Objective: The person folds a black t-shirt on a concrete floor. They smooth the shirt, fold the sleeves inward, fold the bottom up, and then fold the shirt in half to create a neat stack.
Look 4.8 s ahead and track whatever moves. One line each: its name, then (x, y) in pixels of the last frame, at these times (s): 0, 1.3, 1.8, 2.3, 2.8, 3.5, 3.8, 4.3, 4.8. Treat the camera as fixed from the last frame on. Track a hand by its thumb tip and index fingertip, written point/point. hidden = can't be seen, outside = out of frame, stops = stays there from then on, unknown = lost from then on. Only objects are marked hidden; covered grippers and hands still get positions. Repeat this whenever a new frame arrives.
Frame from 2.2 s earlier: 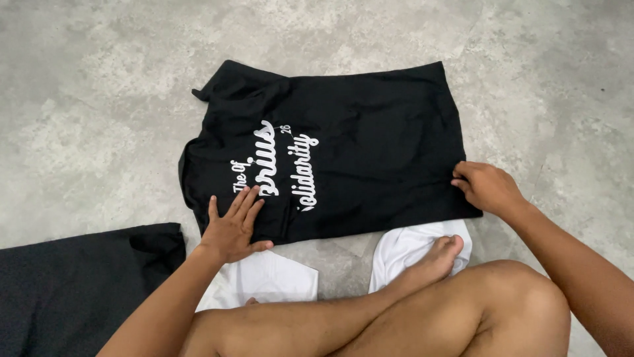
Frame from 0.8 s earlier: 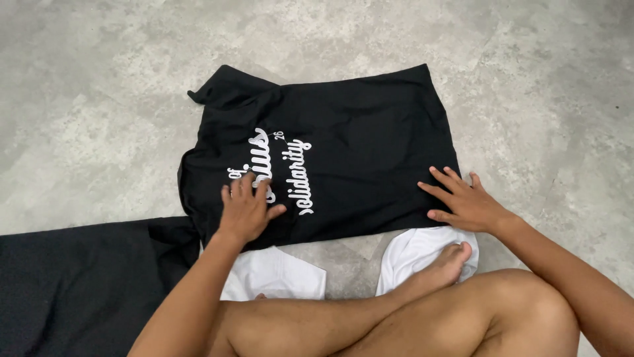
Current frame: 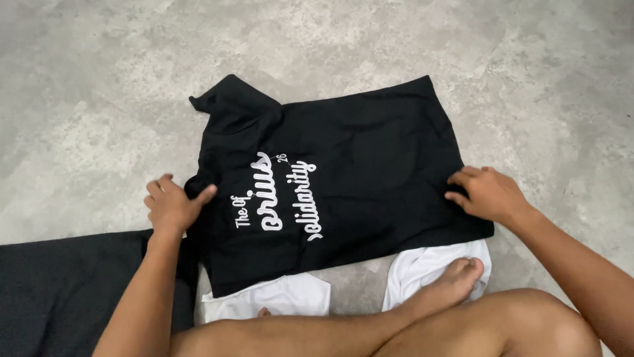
black shirt with white lettering: (337, 184) (336, 200) stops
left hand: (214, 187)/(167, 178) (228, 172)/(194, 151) (225, 181)/(171, 168) (242, 230)/(252, 206) (248, 160)/(247, 155) (237, 162)/(239, 162) stops
right hand: (449, 196)/(451, 182) (447, 150)/(441, 145) (439, 142)/(452, 118) (443, 119)/(445, 104) (422, 120)/(418, 125) (427, 140)/(432, 140) (435, 124)/(429, 97) (440, 116)/(440, 125) (445, 114)/(451, 120)

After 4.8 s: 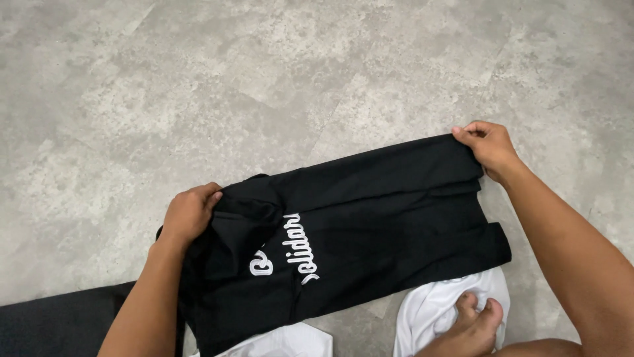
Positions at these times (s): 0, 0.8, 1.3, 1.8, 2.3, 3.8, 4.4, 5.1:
left hand: (220, 195)/(223, 197) (271, 181)/(268, 171) (266, 168)/(266, 167) (281, 181)/(274, 168) (272, 179)/(277, 170) (296, 208)/(274, 173) (189, 198)/(196, 196) (195, 198)/(185, 216)
right hand: (449, 131)/(455, 137) (421, 147)/(421, 143) (390, 182)/(381, 154) (440, 140)/(449, 119) (449, 116)/(457, 99) (416, 167)/(419, 138) (415, 167)/(420, 135) (428, 164)/(430, 133)

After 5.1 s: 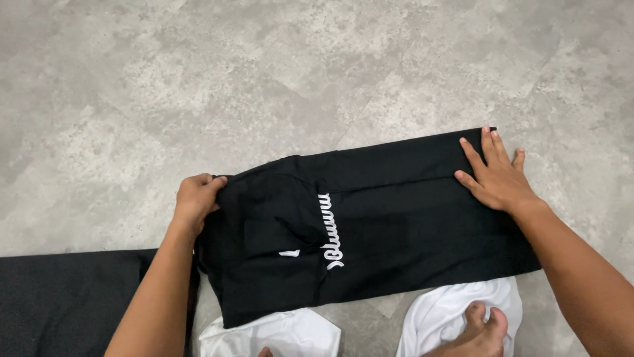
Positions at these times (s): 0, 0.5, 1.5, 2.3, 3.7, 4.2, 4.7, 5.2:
left hand: (223, 177)/(212, 193) (213, 180)/(199, 168) (287, 200)/(270, 163) (291, 195)/(279, 163) (250, 252)/(246, 233) (241, 217)/(229, 204) (234, 205)/(209, 185) (282, 227)/(262, 188)

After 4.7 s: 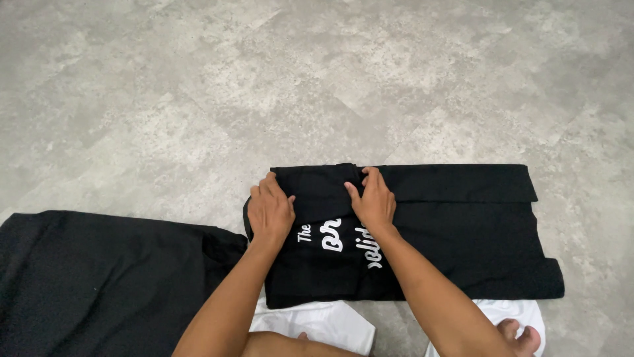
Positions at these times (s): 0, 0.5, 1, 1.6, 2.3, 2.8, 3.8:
black shirt with white lettering: (402, 233) (404, 232) (386, 234) (387, 237) (379, 227) (390, 219) (366, 227)
left hand: (291, 198)/(272, 177) (333, 224)/(317, 188) (332, 227)/(315, 190) (334, 218)/(315, 187) (498, 188)/(505, 171) (524, 182)/(526, 171) (415, 175)/(421, 174)
right hand: (348, 184)/(364, 174) (344, 200)/(353, 172) (481, 190)/(490, 172) (536, 227)/(546, 218) (531, 278)/(549, 278) (534, 276)/(538, 278) (437, 276)/(428, 264)

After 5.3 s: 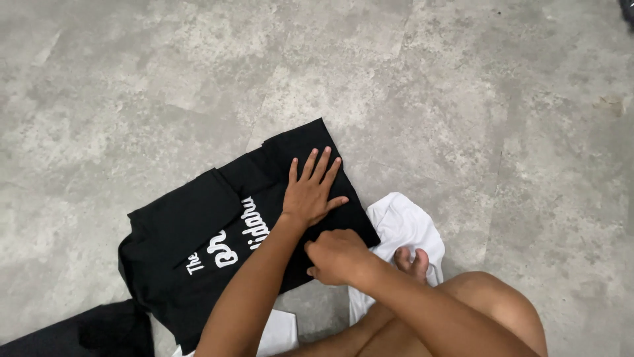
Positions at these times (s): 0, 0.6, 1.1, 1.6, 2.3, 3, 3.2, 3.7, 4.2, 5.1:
black shirt with white lettering: (248, 233) (248, 228) (248, 226) (245, 226) (247, 229) (253, 229) (252, 231) (264, 229) (234, 242) (234, 243)
left hand: (349, 197)/(338, 160) (313, 202)/(302, 192) (304, 189)/(299, 190) (300, 192)/(292, 174) (299, 195)/(293, 172) (322, 149)/(333, 145) (311, 140)/(322, 138) (301, 117)/(299, 122) (133, 235)/(155, 226) (157, 237)/(149, 234)
right hand: (308, 266)/(322, 258) (334, 187)/(332, 174) (333, 177)/(338, 174) (334, 175)/(351, 165) (334, 184)/(342, 182) (348, 217)/(353, 200) (356, 229)/(359, 203) (369, 212)/(372, 192) (234, 310)/(236, 292) (227, 341)/(212, 305)

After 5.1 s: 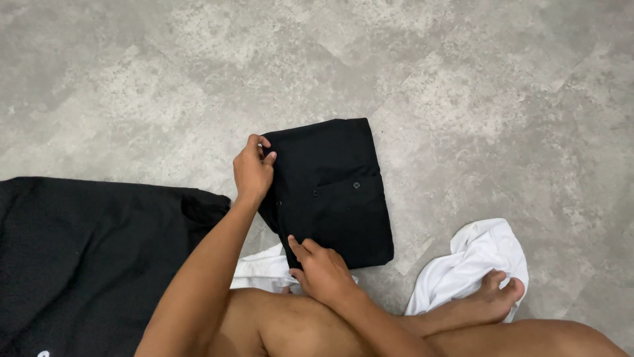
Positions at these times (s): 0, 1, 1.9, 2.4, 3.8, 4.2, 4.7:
black shirt with white lettering: (325, 193) (345, 179) (351, 182) (343, 188) (349, 193) (345, 190) (342, 186)
left hand: (271, 155)/(268, 149) (343, 233)/(353, 183) (305, 246)/(313, 246) (306, 257)/(310, 256) (395, 160)/(402, 125) (383, 167)/(388, 121) (356, 219)/(359, 161)
right hand: (291, 273)/(290, 237) (357, 217)/(379, 186) (386, 256)/(379, 203) (400, 265)/(404, 199) (348, 229)/(353, 195) (346, 229)/(354, 195) (353, 219)/(366, 177)

